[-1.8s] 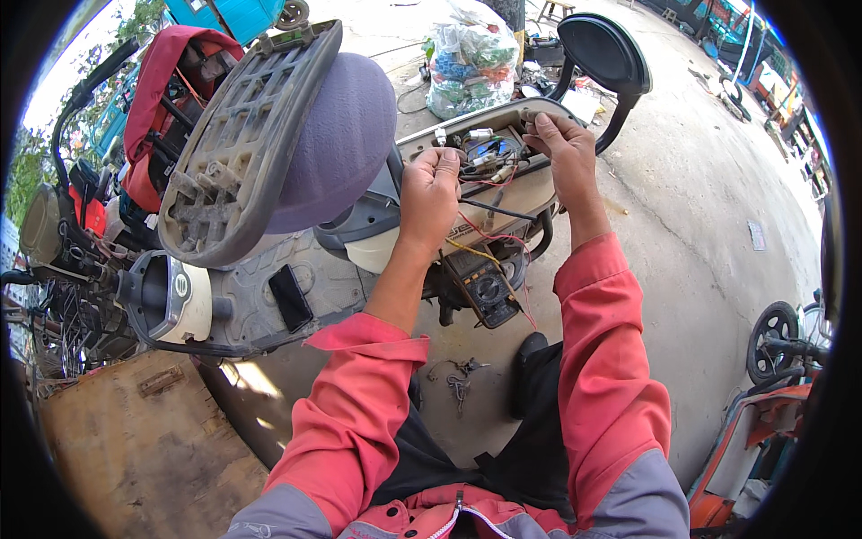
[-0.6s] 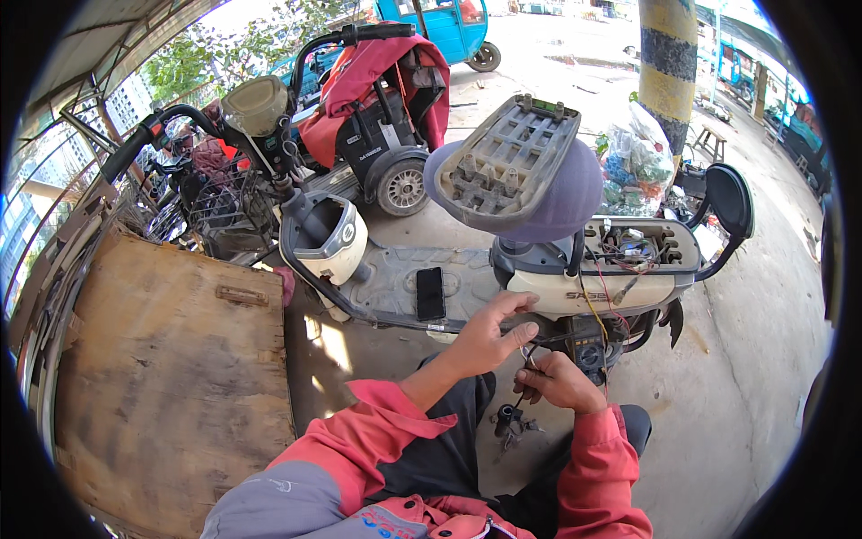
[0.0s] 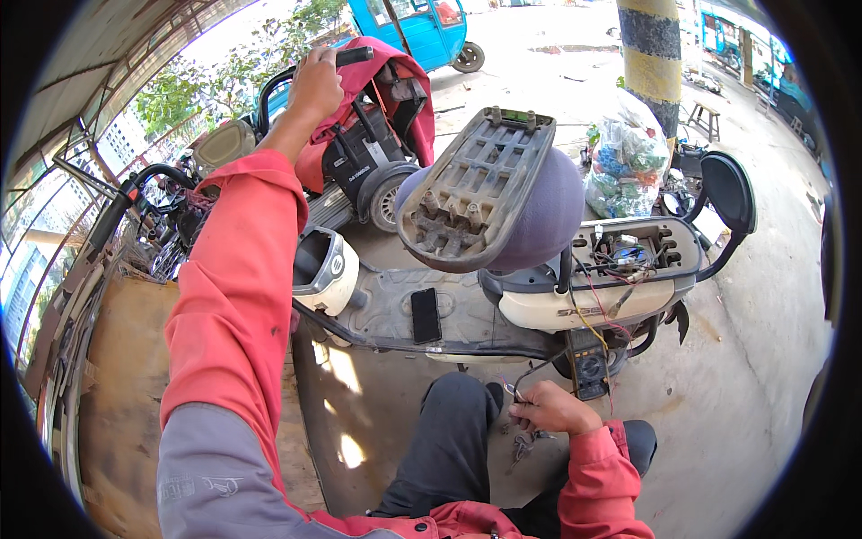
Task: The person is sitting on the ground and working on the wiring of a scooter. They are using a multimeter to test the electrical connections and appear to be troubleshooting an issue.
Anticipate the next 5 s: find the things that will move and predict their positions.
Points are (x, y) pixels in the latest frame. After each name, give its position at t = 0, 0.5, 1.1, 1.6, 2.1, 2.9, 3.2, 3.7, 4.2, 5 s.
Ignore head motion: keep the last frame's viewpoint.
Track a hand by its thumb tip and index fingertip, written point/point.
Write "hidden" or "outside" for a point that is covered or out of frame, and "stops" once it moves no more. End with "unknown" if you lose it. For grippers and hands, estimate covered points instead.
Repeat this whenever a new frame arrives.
small metal wire snips: (519, 398) (504, 394) (497, 392) stops
left hand: (336, 74)/(332, 49) (321, 62)/(318, 60) (325, 59)/(323, 40) (326, 58)/(325, 43) (333, 62)/(332, 48) stops

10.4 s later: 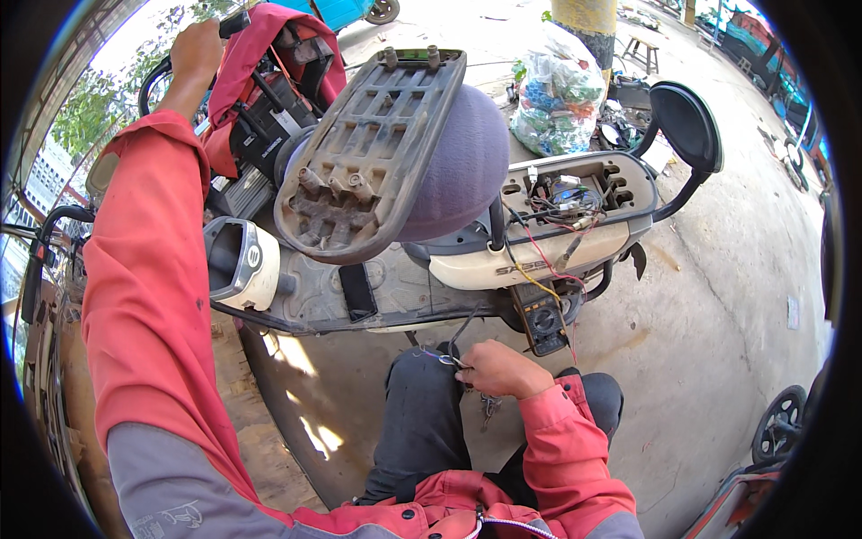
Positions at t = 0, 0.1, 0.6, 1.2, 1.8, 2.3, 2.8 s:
left hand: (219, 36)/(213, 25) (219, 36)/(214, 24) (219, 34)/(213, 29) (218, 35)/(212, 31) (221, 38)/(212, 34) (223, 31)/(220, 27) (237, 53)/(227, 21)

